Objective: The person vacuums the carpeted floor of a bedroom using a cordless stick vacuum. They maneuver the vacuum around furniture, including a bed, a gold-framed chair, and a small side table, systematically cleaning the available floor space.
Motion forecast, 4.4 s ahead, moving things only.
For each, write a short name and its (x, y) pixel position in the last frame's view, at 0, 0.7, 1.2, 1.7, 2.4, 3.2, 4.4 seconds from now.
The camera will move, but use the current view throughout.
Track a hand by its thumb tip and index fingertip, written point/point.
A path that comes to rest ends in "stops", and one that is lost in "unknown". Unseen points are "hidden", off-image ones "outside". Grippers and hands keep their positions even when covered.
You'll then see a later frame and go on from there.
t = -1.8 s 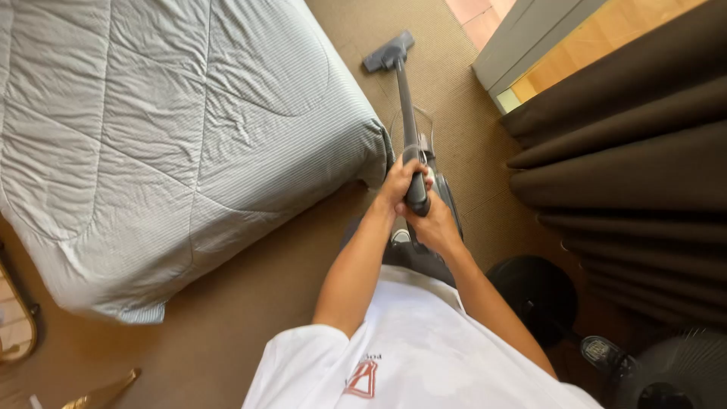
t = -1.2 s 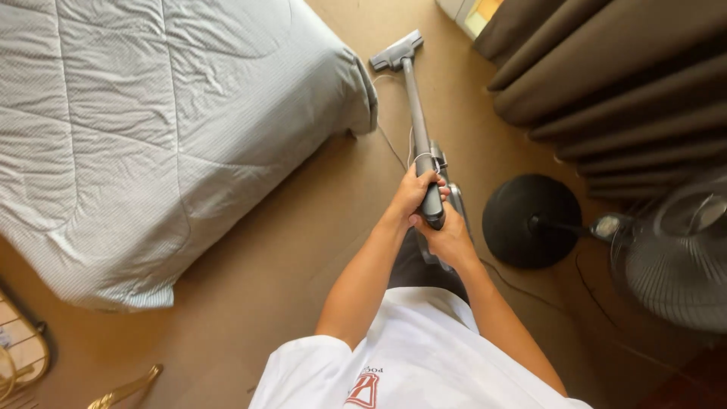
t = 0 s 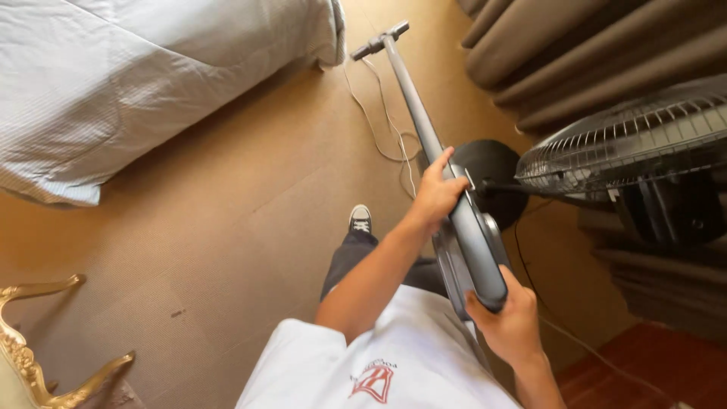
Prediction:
gray stick vacuum cleaner: (443, 170) (442, 256) (423, 243) (402, 205) (306, 169) (286, 132) (197, 153)
left hand: (466, 183)/(454, 148) (454, 252)/(423, 224) (441, 235)/(418, 210) (425, 209)/(405, 195) (328, 167)/(313, 168) (300, 132)/(289, 143) (205, 131)/(185, 143)
right hand: (470, 292)/(494, 302) (483, 345)/(495, 338) (486, 335)/(488, 326) (481, 287)/(476, 270) (397, 219)/(383, 211) (374, 124)/(360, 125) (262, 163)/(254, 152)

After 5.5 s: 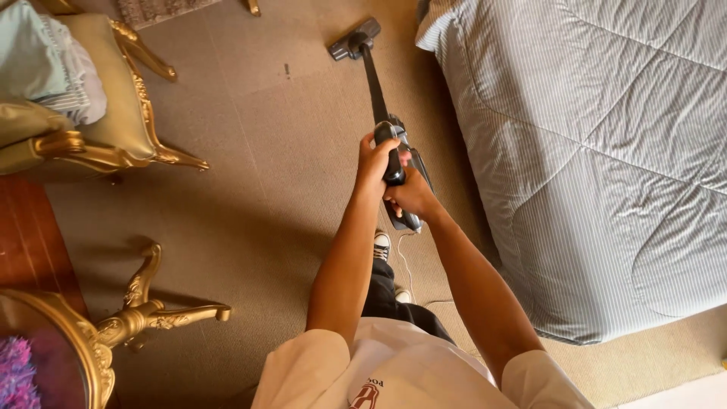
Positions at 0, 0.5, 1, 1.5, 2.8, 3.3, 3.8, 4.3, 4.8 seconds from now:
gray stick vacuum cleaner: (386, 131) (413, 263) (364, 262) (262, 154) (338, 336) (226, 255) (197, 228) (254, 380) (266, 362)
left hand: (401, 140)/(377, 133) (429, 278)/(420, 271) (374, 272)/(368, 269) (259, 171)/(265, 170) (362, 356)/(334, 325) (236, 270)/(233, 263) (191, 241)/(201, 235) (249, 374)/(258, 358) (271, 348)/(275, 347)
right hand: (386, 196)/(388, 191) (434, 350)/(431, 342) (381, 341)/(381, 333) (268, 228)/(275, 224) outside/(365, 387) (261, 322)/(264, 315) (215, 302)/(227, 274) outside outside

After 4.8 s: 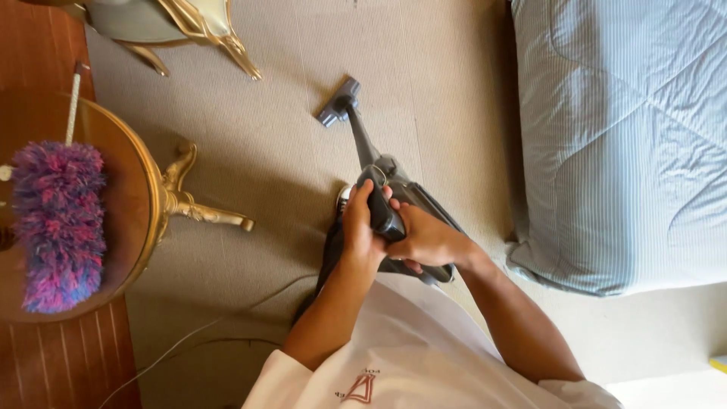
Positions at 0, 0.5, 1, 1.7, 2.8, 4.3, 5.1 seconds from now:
gray stick vacuum cleaner: (381, 176) (399, 173) (390, 133) (458, 80) outside outside outside
left hand: (372, 182)/(372, 185) (422, 193)/(398, 180) (395, 159)/(381, 142) (445, 106)/(441, 100) outside outside/(497, 1) outside
right hand: (388, 257)/(401, 262) (423, 260)/(424, 259) (370, 203)/(378, 200) (423, 155)/(431, 156) outside (512, 25)/(515, 33) outside

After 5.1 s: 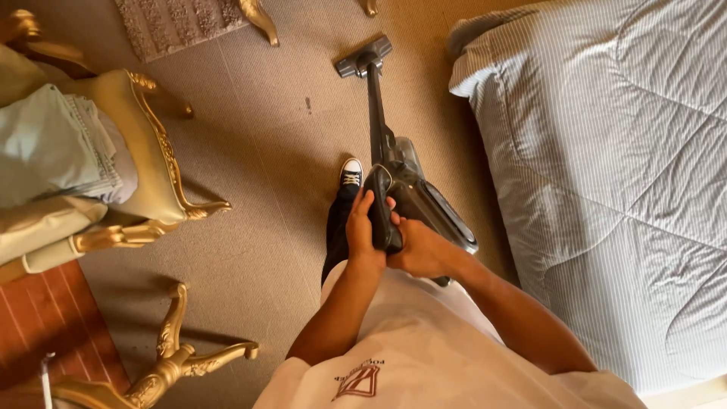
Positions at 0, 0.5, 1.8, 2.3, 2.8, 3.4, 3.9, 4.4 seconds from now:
gray stick vacuum cleaner: (389, 165) (398, 194) (357, 89) (351, 66) (341, 57) (332, 66) (327, 72) (324, 94)
left hand: (374, 191)/(369, 182) (391, 229)/(382, 219) (375, 97)/(359, 99) (371, 78)/(362, 78) (363, 60)/(358, 64) (343, 83)/(337, 82) (344, 99)/(334, 87) (317, 124)/(314, 116)
right hand: (385, 258)/(402, 258) (414, 304)/(421, 296) (356, 171)/(364, 166) (365, 145)/(367, 140) (348, 123)/(366, 103) (331, 143)/(344, 119) (322, 151)/(337, 140) (304, 181)/(314, 162)

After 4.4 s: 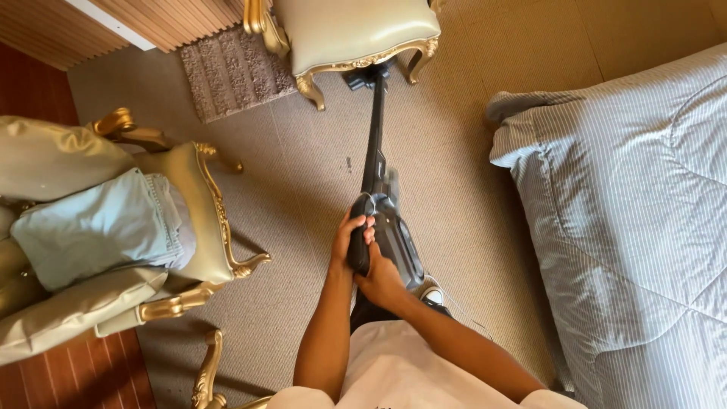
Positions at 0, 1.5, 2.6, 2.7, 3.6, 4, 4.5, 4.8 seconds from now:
gray stick vacuum cleaner: (375, 191) (500, 301) (515, 131) (523, 114) (541, 11) outside outside outside
left hand: (367, 219)/(364, 208) (514, 327)/(499, 303) (517, 153)/(508, 149) (529, 131)/(519, 129) (539, 29)/(532, 32) outside (535, 14)/(525, 18) outside
right hand: (353, 275)/(363, 254) (481, 388)/(493, 365) (486, 211)/(496, 201) (503, 189)/(510, 180) (538, 76)/(543, 70) (520, 28)/(526, 20) (522, 63)/(526, 59) (522, 8)/(525, 6)

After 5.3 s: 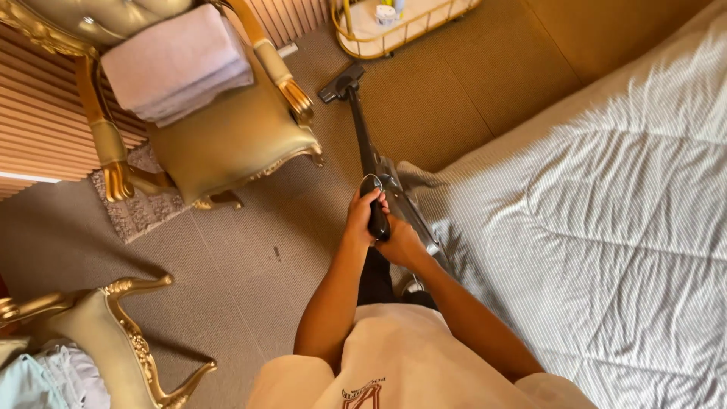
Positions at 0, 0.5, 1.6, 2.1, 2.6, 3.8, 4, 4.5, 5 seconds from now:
gray stick vacuum cleaner: (375, 176) (430, 222) (427, 94) (399, 129) (324, 146) (408, 132) (423, 119) (498, 17) (481, 14)
left hand: (382, 189)/(375, 189) (440, 243)/(428, 232) (428, 111)/(423, 110) (395, 161)/(399, 145) (314, 179)/(329, 162) (391, 163)/(406, 149) (408, 145)/(417, 132) (487, 38)/(493, 29) (462, 46)/(475, 37)
right hand: (373, 242)/(379, 231) (413, 294)/(422, 279) (396, 147)/(406, 143) (349, 175)/(367, 173) (246, 163)/(269, 163) (333, 162)/(345, 157) (350, 151)/(366, 146) (442, 50)/(452, 56) (421, 15)/(433, 29)

